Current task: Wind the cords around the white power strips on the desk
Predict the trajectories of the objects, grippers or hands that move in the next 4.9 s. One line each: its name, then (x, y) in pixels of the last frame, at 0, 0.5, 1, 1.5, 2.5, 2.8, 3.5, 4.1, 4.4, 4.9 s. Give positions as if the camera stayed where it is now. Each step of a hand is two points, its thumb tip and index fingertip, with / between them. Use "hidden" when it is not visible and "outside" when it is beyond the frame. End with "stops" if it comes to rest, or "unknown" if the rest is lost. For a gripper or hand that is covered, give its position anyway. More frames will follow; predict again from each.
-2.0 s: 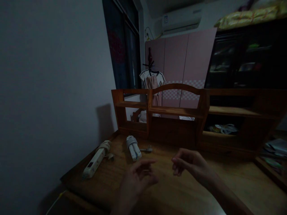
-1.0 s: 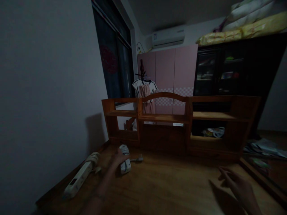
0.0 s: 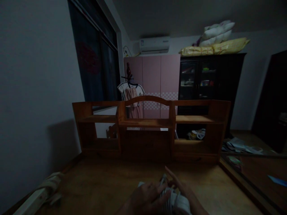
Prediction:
white power strip with grey cord: (167, 200) (168, 199) (163, 201) (152, 178) (141, 170) (157, 186) (140, 169) (143, 171) (158, 192) (155, 185)
left hand: (159, 203)/(168, 193) (162, 200)/(169, 188) outside/(165, 185) (153, 188)/(149, 167) (145, 171)/(137, 160) (156, 199)/(155, 176) (144, 170)/(134, 159) (147, 175)/(133, 157) (157, 206)/(158, 178) (156, 194)/(155, 171)
right hand: (171, 194)/(167, 170) (175, 185)/(168, 172) (184, 184)/(173, 171) (183, 182)/(177, 171) (174, 192)/(171, 185) (181, 183)/(179, 177) (180, 188)/(176, 182) (174, 190)/(174, 191) (185, 176)/(185, 177) (199, 170)/(197, 168)

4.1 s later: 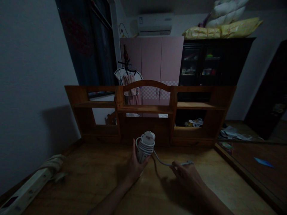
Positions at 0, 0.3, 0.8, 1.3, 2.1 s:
white power strip with grey cord: (144, 152) (159, 170) (156, 164) (154, 156) (155, 158)
left hand: (148, 156)/(134, 140) (157, 181)/(159, 158) (156, 172)/(155, 152) (154, 165)/(149, 148) (155, 167)/(151, 148)
right hand: (173, 168)/(173, 169) (184, 157)/(184, 158) (199, 150)/(197, 149) (172, 173)/(166, 161) (173, 170)/(165, 158)

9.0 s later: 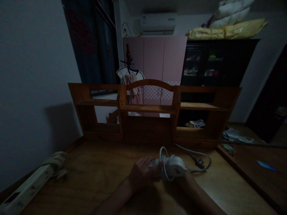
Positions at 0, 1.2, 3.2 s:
white power strip with grey cord: (164, 168) (143, 151) (174, 185)
left hand: (159, 179)/(163, 163) (146, 151)/(144, 148) (164, 194)/(171, 178)
right hand: (172, 166)/(171, 168) (176, 157)/(175, 153) (178, 156)/(172, 151)

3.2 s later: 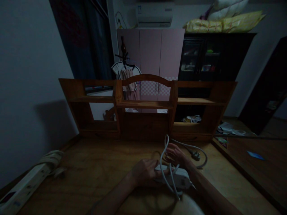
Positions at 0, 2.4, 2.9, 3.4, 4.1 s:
white power strip with grey cord: (171, 177) (157, 152) (138, 144) (140, 149) (157, 166)
left hand: (162, 186)/(168, 171) (155, 161)/(154, 143) (141, 143)/(137, 141) (140, 143)/(146, 146) (152, 158)/(158, 159)
right hand: (175, 150)/(170, 145) (198, 141)/(198, 131) (188, 143)/(183, 143) (197, 143)/(193, 143) (170, 154)/(167, 148)

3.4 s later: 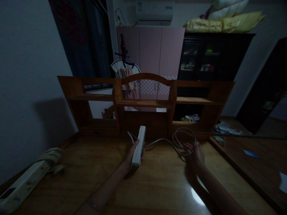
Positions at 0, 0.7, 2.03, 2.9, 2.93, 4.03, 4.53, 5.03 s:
white power strip with grey cord: (139, 146) (155, 163) (170, 147) stops
left hand: (139, 141)/(145, 144) (150, 155)/(157, 156) (145, 147)/(147, 147) (148, 155)/(149, 146) (148, 155)/(149, 146) (146, 153)/(148, 144) stops
right hand: (195, 141)/(190, 141) (168, 151)/(166, 146) (181, 143)/(180, 145) (184, 141)/(182, 145) stops

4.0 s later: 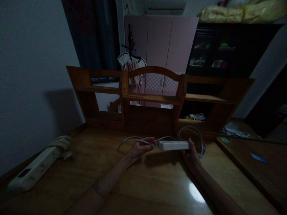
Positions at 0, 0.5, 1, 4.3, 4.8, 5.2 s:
white power strip with grey cord: (174, 145) (174, 145) (174, 145) (155, 176) (155, 174) (154, 166)
left hand: (151, 148)/(153, 139) (151, 148)/(153, 138) (151, 146)/(152, 137) (164, 175)/(165, 177) (158, 156)/(163, 179) unknown
right hand: (189, 140)/(188, 142) (189, 140)/(188, 143) (189, 140)/(188, 142) (175, 145)/(171, 134) (157, 142)/(160, 144) (171, 137)/(172, 136)

